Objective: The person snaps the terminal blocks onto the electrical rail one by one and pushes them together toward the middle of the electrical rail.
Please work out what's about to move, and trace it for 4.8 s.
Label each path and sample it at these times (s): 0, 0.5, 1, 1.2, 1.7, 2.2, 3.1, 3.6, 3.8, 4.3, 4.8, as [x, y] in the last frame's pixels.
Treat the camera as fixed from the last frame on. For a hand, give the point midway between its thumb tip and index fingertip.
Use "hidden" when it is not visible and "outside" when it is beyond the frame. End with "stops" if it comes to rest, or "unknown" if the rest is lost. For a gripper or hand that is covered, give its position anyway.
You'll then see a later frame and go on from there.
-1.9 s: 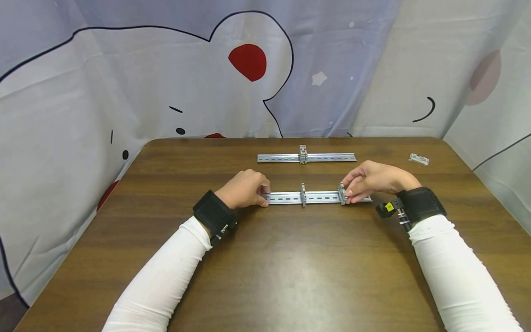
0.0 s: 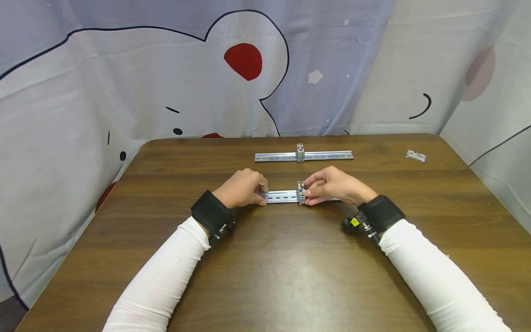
small gray terminal block: [416, 156] [416, 156] [416, 156] [416, 156] [416, 156] [416, 156] [387, 174] [379, 180] [381, 183] [371, 191] [365, 193]
right hand: [301, 190] [296, 187] [295, 186] [303, 182] [355, 170] [385, 166] [383, 175] [376, 182] [373, 184] [365, 188] [361, 189]

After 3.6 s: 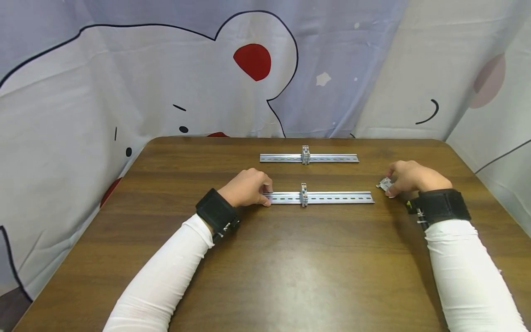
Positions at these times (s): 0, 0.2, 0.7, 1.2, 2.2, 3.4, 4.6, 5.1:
small gray terminal block: [385, 184] [387, 187] [377, 195] [372, 197] [369, 196] [366, 193] [330, 194] [315, 193]
right hand: [381, 186] [379, 188] [371, 192] [367, 192] [364, 187] [363, 190] [328, 190] [315, 190]

